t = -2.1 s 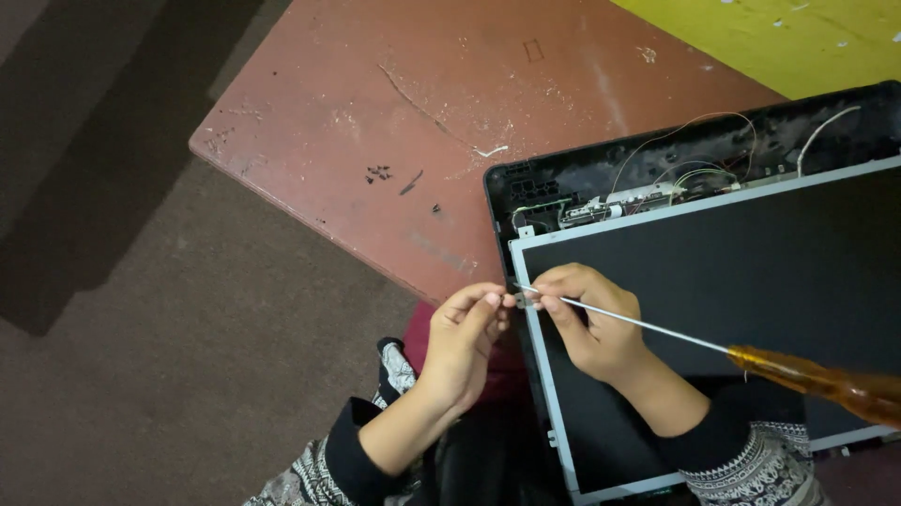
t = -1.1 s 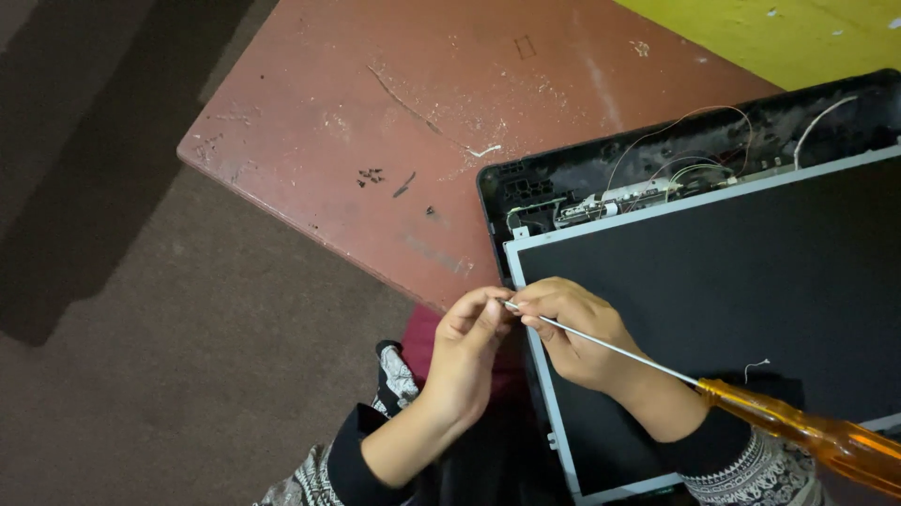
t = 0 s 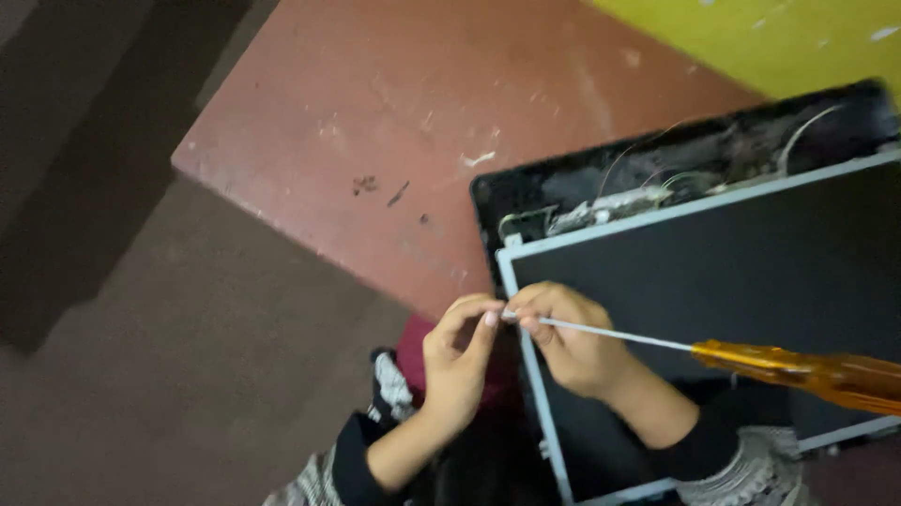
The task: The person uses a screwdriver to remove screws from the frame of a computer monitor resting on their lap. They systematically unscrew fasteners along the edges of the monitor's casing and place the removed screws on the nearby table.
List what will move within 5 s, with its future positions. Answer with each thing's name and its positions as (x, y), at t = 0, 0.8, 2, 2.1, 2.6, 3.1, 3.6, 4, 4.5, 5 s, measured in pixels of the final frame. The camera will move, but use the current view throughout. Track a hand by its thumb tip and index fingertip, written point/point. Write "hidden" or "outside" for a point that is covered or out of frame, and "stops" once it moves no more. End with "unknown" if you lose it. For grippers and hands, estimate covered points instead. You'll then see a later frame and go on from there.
long screwdriver with orange handle: (732, 357) (723, 310) (666, 343) (658, 369) (692, 310) (683, 303) (667, 303) (633, 319) (684, 358) (657, 348)
left hand: (492, 316)/(502, 312) (500, 320)/(507, 301) (483, 316)/(489, 296) (487, 317)/(494, 302) (512, 321)/(510, 316) (511, 318)/(510, 319) (489, 312)/(491, 307) (520, 318)/(516, 313) (511, 312)/(522, 312) (518, 316)/(522, 312)
right hand: (527, 321)/(517, 321) (529, 311)/(525, 315) (519, 316)/(531, 318) (518, 316)/(533, 325) (523, 317)/(531, 317) (522, 314)/(530, 317) (517, 309)/(528, 325) (510, 305)/(539, 332) (527, 321)/(519, 312) (522, 315)/(529, 320)

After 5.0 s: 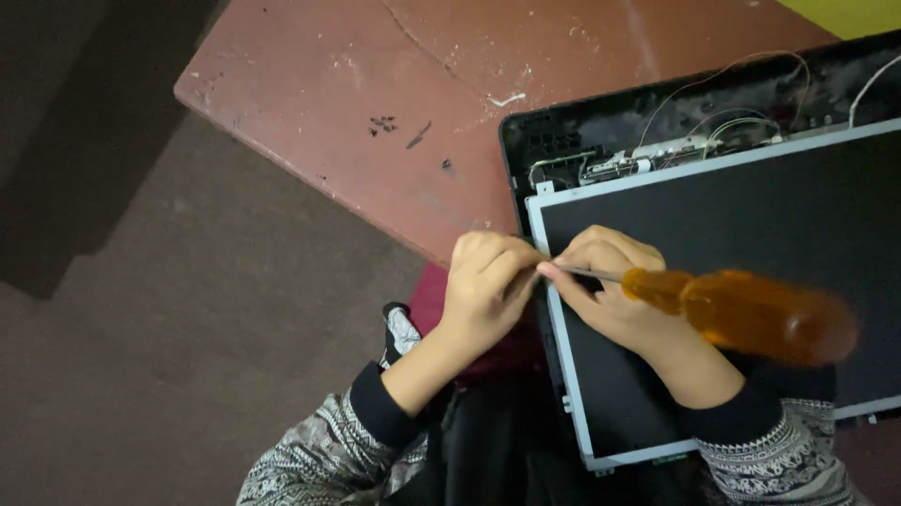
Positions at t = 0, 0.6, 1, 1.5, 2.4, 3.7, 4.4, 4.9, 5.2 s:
long screwdriver with orange handle: (697, 299) (724, 242) (704, 209) (702, 296) (662, 180) (560, 280) (648, 285) (469, 426) (602, 349)
left hand: (541, 265)/(547, 260) (543, 264)/(549, 252) (527, 249)/(541, 252) (585, 279)/(571, 260) (585, 265)/(576, 220) (390, 181)/(413, 186) (442, 157)/(435, 167) (439, 163)/(437, 160) (452, 172)/(448, 170)
right hand: (547, 262)/(555, 268) (541, 251)/(559, 256) (549, 250)/(550, 257) (555, 256)/(569, 262) (551, 247)/(555, 267) (663, 343)/(564, 248) (701, 250)/(733, 272) (446, 374)/(486, 360) (540, 330)/(576, 291)

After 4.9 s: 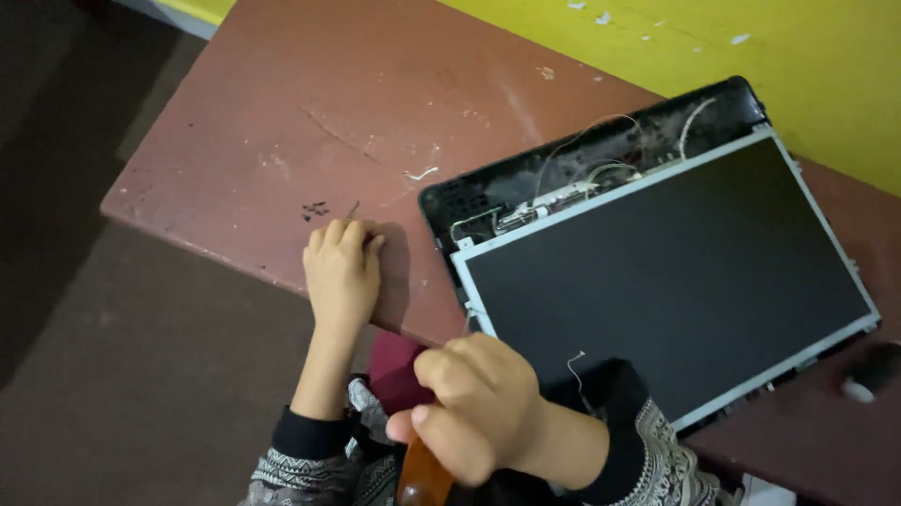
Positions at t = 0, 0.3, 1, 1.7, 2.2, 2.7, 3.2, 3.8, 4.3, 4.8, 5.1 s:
long screwdriver with orange handle: (427, 471) (526, 376) (838, 307) (726, 499) outside outside outside outside (720, 402) (624, 220) (599, 251)
tiny black screw: hidden hidden hidden (499, 418) (485, 409) (498, 432) (506, 441) (491, 430) (502, 369) (459, 246) (457, 242)
left hand: (375, 237)/(372, 235) (387, 245)/(383, 243) (417, 308)/(409, 305) (496, 430)/(489, 425) (482, 407)/(480, 404) (494, 430)/(489, 429) (501, 441)/(500, 437) (477, 425)/(485, 432) (495, 376)/(497, 357) (489, 354)/(437, 288) (490, 355)/(437, 287)
right hand: (399, 428)/(433, 407) (472, 370)/(498, 332) (759, 304)/(748, 284) outside/(716, 472) outside/(690, 491) outside outside outside (557, 372)/(564, 369) (496, 237)/(489, 248) (490, 246)/(487, 244)

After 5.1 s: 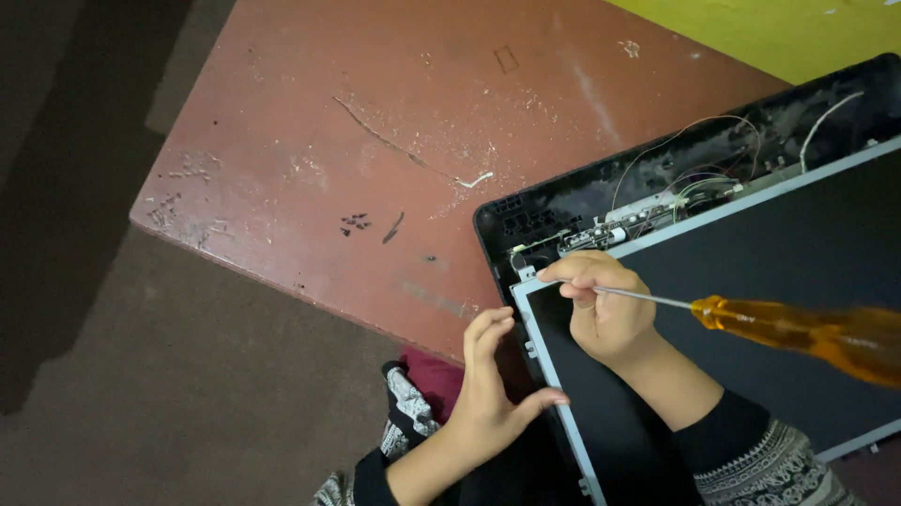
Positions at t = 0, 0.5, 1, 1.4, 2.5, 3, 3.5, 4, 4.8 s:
long screwdriver with orange handle: (725, 313) (719, 270) (650, 222) (599, 226) (671, 249) (631, 250) (678, 237) (664, 211) (621, 236)
left hand: (566, 398)/(509, 320) (567, 394)/(505, 313) (593, 294)/(577, 252) (553, 256)/(574, 258) (596, 279)/(586, 258) (559, 261)/(586, 256) (584, 271)/(588, 268) (585, 262)/(588, 258) (553, 257)/(574, 276)
right hand: (579, 287)/(574, 283) (559, 277)/(554, 268) (535, 256)/(556, 271) (561, 263)/(569, 273) (546, 262)/(561, 271) (536, 266)/(550, 267) (546, 272)/(558, 271) (570, 259)/(565, 253) (652, 236)/(654, 196)

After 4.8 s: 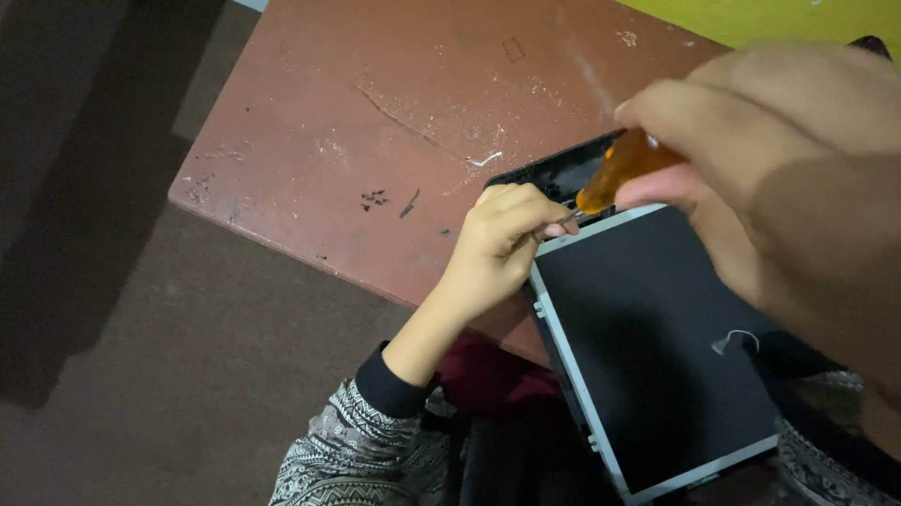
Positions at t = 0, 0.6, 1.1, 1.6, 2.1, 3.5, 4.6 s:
long screwdriver with orange handle: (608, 180) (605, 180) (610, 162) (581, 186) (564, 215) (627, 257) (626, 265)
left hand: (550, 217)/(570, 232) (526, 221)/(559, 230) (545, 208)/(567, 231) (524, 225)/(546, 238) (514, 235)/(536, 240) (513, 297)/(563, 295) (535, 288)/(569, 292)
right hand: (629, 159)/(629, 122) (591, 201)/outside (669, 108)/(710, 150) (534, 193)/(695, 193) (609, 203)/(663, 234) (624, 309)/(658, 225) (669, 291)/(627, 266)

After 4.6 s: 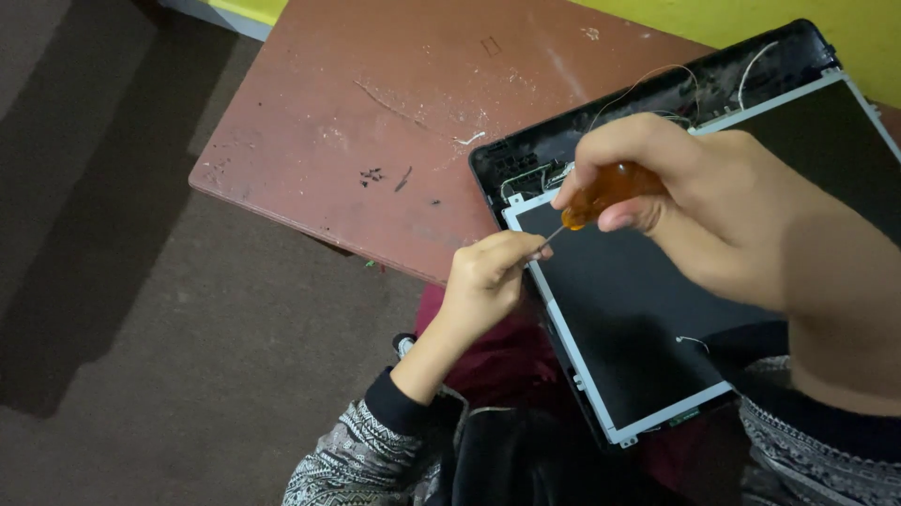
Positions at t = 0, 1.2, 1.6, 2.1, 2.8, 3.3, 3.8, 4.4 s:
long screwdriver with orange handle: (588, 207) (589, 219) (587, 215) (698, 278) (705, 361) (693, 367) (690, 369) (696, 436)
left hand: (519, 250)/(548, 249) (528, 242)/(556, 246) (526, 247)/(561, 250) (562, 283)/(605, 284) (581, 363)/(621, 370) (576, 364)/(616, 370) (577, 365)/(612, 373) (584, 375)/(627, 382)
right hand: (613, 205)/(576, 184) (568, 186)/(695, 194) (597, 188)/(686, 172) (788, 292)/(767, 243) (730, 412)/(731, 340) (714, 428)/(724, 363) (706, 429)/(718, 370) outside/(748, 435)

